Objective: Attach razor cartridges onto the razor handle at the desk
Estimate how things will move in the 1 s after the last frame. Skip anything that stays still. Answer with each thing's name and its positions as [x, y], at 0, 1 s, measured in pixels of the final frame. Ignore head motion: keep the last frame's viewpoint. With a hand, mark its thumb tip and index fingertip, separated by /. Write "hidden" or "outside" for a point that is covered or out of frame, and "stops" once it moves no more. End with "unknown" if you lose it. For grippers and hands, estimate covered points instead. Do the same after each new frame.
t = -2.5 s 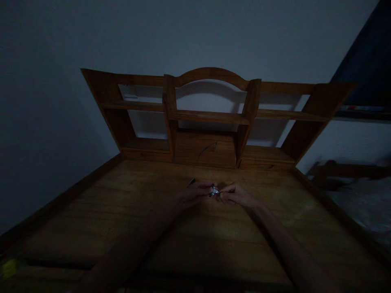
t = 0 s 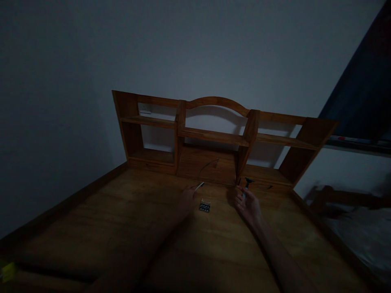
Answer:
black and silver razor handle: [245, 189] [294, 204]
white toothbrush: [197, 188] [240, 207]
left hand: [194, 196]/[200, 186] [246, 226]/[244, 211]
right hand: [243, 190]/[239, 188] [292, 201]/[288, 201]

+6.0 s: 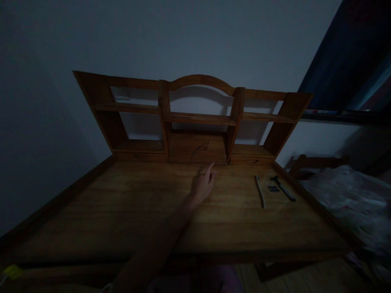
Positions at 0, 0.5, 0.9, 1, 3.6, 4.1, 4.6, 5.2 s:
black and silver razor handle: [283, 189] [283, 189] [283, 189] [283, 189] [200, 190] [204, 190] [209, 190] [209, 184]
white toothbrush: [260, 192] [260, 192] [260, 192] [260, 192] [192, 209] [192, 189] [190, 185] [181, 179]
dark razor cartridge: [274, 178] [274, 178] [274, 178] [274, 178] [198, 177] [200, 177] [203, 177] [204, 178]
left hand: [215, 174]/[212, 164] [214, 173]/[212, 164] [218, 177]/[215, 181] [218, 177]/[214, 184] [193, 178]/[193, 177] [183, 185]/[182, 184] [193, 176]/[194, 172] [194, 183]/[199, 174]

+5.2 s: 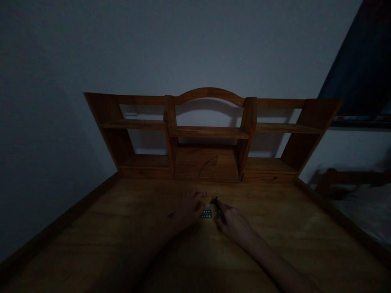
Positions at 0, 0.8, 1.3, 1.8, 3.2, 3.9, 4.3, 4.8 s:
black and silver razor handle: [220, 211] [218, 198] [217, 204] [217, 203] [215, 208] [217, 207] [239, 197] [248, 192]
dark razor cartridge: [214, 200] [207, 190] [208, 200] [208, 199] [209, 203] [208, 202] [206, 197] [213, 198]
left hand: [202, 207]/[208, 195] [204, 196]/[206, 190] [210, 202]/[212, 194] unknown
right hand: [220, 216]/[216, 200] [224, 203]/[219, 199] [221, 203]/[217, 210] [219, 204]/[218, 210] [217, 208]/[219, 219] [219, 205]/[223, 218] [241, 187]/[241, 201] [252, 182]/[248, 194]

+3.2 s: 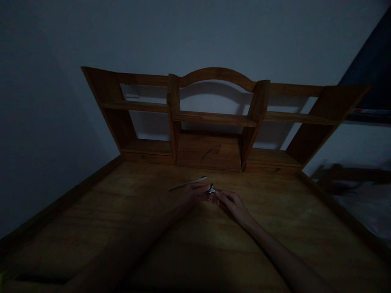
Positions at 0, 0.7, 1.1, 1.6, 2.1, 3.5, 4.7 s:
black and silver razor handle: [216, 194] [218, 193] [241, 185] [250, 181] [245, 183] [206, 179] [205, 176]
white toothbrush: [188, 184] [188, 184] [188, 184] [188, 184] [197, 183] [176, 162] [183, 167]
dark razor cartridge: [210, 189] [209, 188] [208, 183] [215, 185] [222, 186] hidden hidden
left hand: [209, 186]/[214, 191] [208, 186]/[212, 188] [206, 183]/[210, 185] [226, 189]/[225, 189] [193, 181]/[191, 180] [182, 168]/[184, 172] [188, 170]/[190, 174]
right hand: [218, 194]/[219, 204] [220, 191]/[224, 204] [243, 176]/[243, 189] [255, 172]/[250, 183] [249, 171]/[244, 183] [201, 183]/[203, 186] [197, 180]/[203, 180]

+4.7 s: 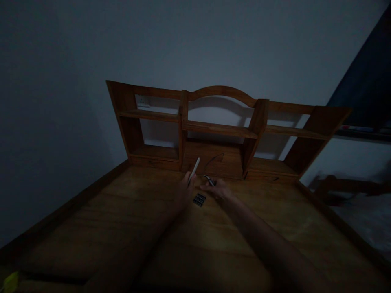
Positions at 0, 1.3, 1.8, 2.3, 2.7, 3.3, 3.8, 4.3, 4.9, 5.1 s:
black and silver razor handle: [210, 181] [238, 195] [237, 196] [236, 195] [238, 195] [239, 195] [239, 196] [239, 195] [230, 206] [233, 207]
white toothbrush: [193, 172] [222, 193] [223, 193] [224, 191] [225, 189] [226, 190] [226, 193] [223, 187] [218, 187] [219, 187]
left hand: [195, 175]/[196, 179] [222, 198]/[216, 207] [221, 200]/[221, 203] unknown
right hand: [203, 185]/[208, 185] [237, 197]/[244, 206] [236, 199]/[243, 208] [237, 199]/[243, 207] [238, 199]/[244, 207] [239, 199]/[245, 207] [237, 201]/[244, 209] [236, 198]/[243, 207] [231, 202]/[234, 217] [234, 197]/[233, 216]

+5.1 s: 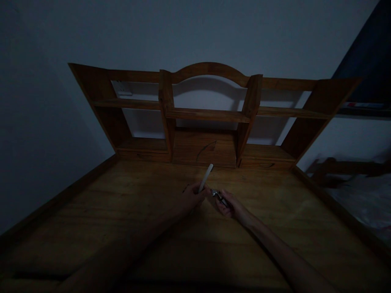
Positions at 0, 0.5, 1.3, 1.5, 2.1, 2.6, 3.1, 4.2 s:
black and silver razor handle: [221, 199] [221, 199] [220, 198] [220, 199] [220, 199] [220, 199] [220, 202] [228, 191]
white toothbrush: [205, 179] [206, 180] [207, 182] [207, 181] [208, 182] [208, 182] [208, 183] [212, 185]
left hand: [211, 189]/[207, 193] [212, 192]/[209, 195] [212, 191]/[209, 194] [213, 192]/[209, 194] [213, 194]/[209, 195] [213, 193]/[209, 194] [213, 195]/[209, 196] [209, 190]/[205, 202]
right hand: [222, 188]/[221, 207] [224, 189]/[223, 209] [218, 200]/[217, 203] [221, 191]/[224, 207] [221, 190]/[228, 209] [221, 190]/[228, 208] [222, 193]/[222, 213] [219, 200]/[227, 203]

